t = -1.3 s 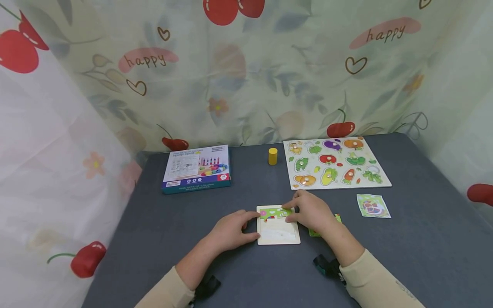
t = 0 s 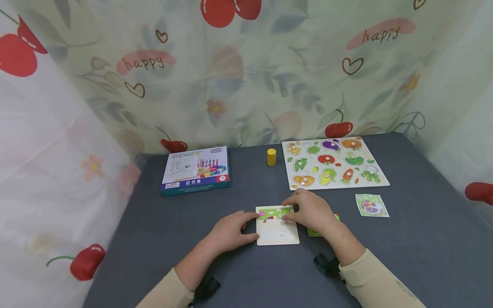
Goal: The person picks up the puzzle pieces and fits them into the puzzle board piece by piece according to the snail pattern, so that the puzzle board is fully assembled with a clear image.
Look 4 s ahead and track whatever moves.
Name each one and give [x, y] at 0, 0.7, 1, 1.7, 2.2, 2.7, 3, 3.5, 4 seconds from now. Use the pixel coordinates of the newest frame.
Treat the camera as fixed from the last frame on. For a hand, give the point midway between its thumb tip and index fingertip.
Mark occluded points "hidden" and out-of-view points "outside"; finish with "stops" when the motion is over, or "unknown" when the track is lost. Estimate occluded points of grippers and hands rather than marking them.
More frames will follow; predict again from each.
green and red edge puzzle piece: hidden [313, 220] [313, 220] [312, 220] [312, 220] [312, 219] [311, 217] [319, 202] [324, 191]
right hand: [282, 211] [294, 199] [303, 200] [310, 217] [310, 219] [312, 218] [311, 216] [315, 202] [321, 192]

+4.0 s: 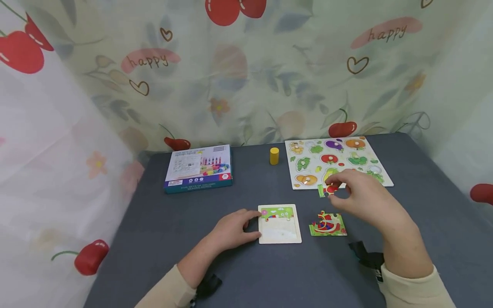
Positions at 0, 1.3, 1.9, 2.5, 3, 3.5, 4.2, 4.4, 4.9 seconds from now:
green and red edge puzzle piece: [327, 190] [280, 198] [267, 212] [269, 221] stops
right hand: [324, 191] [281, 200] [267, 213] [268, 221] [267, 222] [269, 224] [268, 218] [271, 213] [282, 204]

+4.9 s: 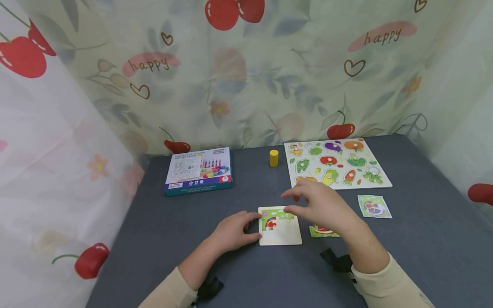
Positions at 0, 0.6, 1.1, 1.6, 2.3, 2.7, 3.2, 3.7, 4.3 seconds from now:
red, yellow and purple center puzzle piece: [326, 219] [326, 219] [326, 219] [326, 219] [324, 218] [325, 218] [325, 211] [322, 197] [308, 187]
right hand: [282, 204] [303, 197] [317, 197] [322, 202] [320, 215] [321, 213] [321, 202] [318, 185] [308, 181]

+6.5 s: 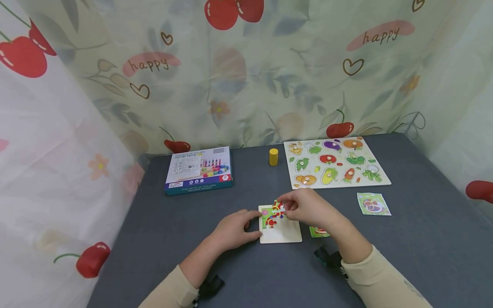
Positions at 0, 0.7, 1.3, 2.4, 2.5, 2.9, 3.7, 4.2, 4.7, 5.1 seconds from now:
red, yellow and purple center puzzle piece: [279, 210] [278, 222] stops
right hand: [281, 207] [280, 219] [282, 220] [275, 223] [275, 223] [276, 227] [271, 215] [277, 208] [289, 201] [298, 194]

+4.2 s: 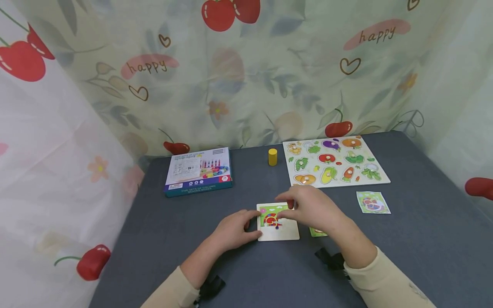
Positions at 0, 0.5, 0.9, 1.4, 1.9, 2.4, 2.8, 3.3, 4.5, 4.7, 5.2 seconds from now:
right hand: [276, 208] [288, 201] [297, 193] [322, 190] [334, 198] [334, 210] [332, 217] stops

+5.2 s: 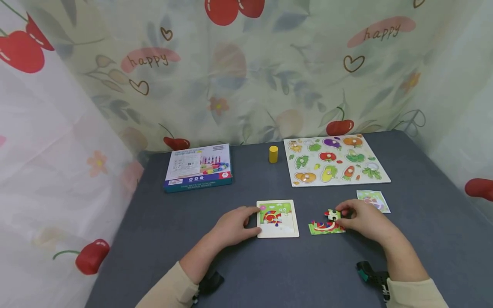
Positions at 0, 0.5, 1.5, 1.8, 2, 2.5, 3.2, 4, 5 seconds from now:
green and white edge puzzle piece: [334, 215] [340, 198] [298, 201] [290, 207] [288, 212] [286, 216] stops
right hand: [332, 215] [338, 200] [300, 202] [292, 206] [288, 209] [286, 214] [288, 216] [287, 217] [299, 206]

